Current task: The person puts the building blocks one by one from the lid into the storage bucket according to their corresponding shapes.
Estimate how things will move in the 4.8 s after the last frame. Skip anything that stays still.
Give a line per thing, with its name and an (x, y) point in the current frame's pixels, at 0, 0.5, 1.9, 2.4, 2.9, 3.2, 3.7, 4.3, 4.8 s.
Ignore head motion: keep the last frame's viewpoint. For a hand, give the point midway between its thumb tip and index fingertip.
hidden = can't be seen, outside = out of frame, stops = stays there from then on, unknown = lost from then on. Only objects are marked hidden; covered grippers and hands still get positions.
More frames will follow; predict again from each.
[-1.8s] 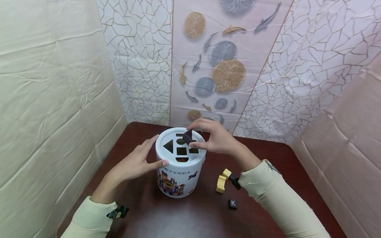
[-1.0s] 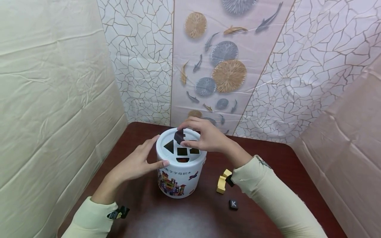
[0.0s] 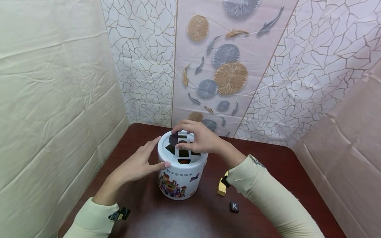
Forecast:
right hand: (178, 140) (176, 143) (187, 142) (210, 142) (227, 144) (235, 148) (243, 155) (247, 159) (245, 164)

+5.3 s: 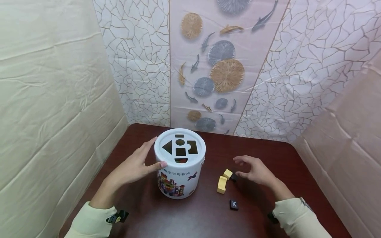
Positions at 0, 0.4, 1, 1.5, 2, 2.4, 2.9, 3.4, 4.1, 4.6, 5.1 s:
dark purple cube block: (233, 177) (233, 177) (233, 177) (234, 176) (234, 176) (235, 176) (239, 173) (238, 169) (234, 163) (231, 160) (225, 155)
right hand: (238, 166) (237, 170) (237, 172) (235, 173) (234, 174) (236, 174) (239, 171) (238, 167) (235, 161) (232, 158) (226, 154)

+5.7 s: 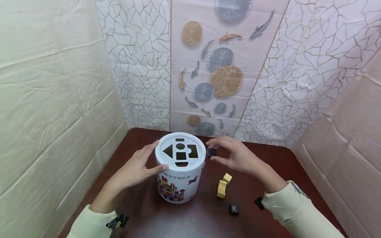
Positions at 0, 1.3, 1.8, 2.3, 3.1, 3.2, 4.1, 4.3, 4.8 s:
dark purple cube block: (212, 152) (192, 150) (186, 151) (182, 153) (180, 155) hidden hidden hidden hidden
right hand: (213, 152) (194, 149) (187, 151) (184, 151) (183, 153) (183, 152) (201, 153) (206, 153) (220, 156)

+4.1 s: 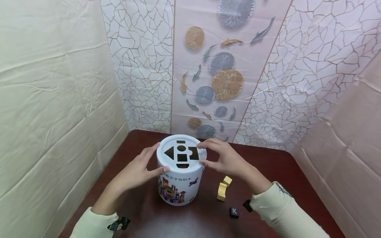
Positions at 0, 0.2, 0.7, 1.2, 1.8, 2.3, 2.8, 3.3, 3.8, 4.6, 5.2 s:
right hand: (202, 155) (207, 155) (221, 158) (230, 162) (238, 167) (245, 172) (249, 179) (252, 188) (248, 197) (238, 205) (238, 208)

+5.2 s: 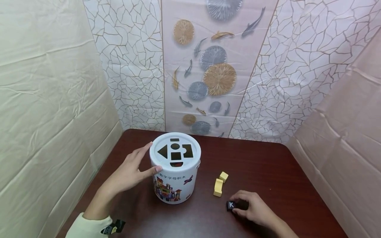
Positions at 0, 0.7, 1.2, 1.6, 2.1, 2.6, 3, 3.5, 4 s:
dark cube block with letter K: (231, 206) (235, 194) (236, 187) (232, 180) (226, 171) (223, 166) (218, 162) (210, 159) (203, 158)
right hand: (234, 204) (239, 193) (239, 187) (236, 180) (231, 171) (227, 165) (222, 161) (215, 159) (207, 157)

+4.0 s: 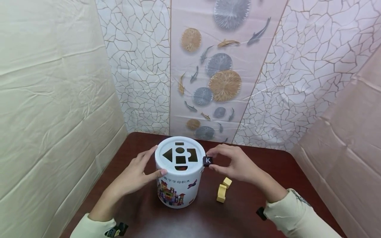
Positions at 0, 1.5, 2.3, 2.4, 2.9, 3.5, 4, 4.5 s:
dark cube block with letter K: (208, 161) (191, 155) (182, 156) (182, 156) (181, 157) hidden hidden hidden
right hand: (212, 161) (195, 155) (186, 156) (186, 156) (185, 156) (190, 156) (201, 155) (209, 156)

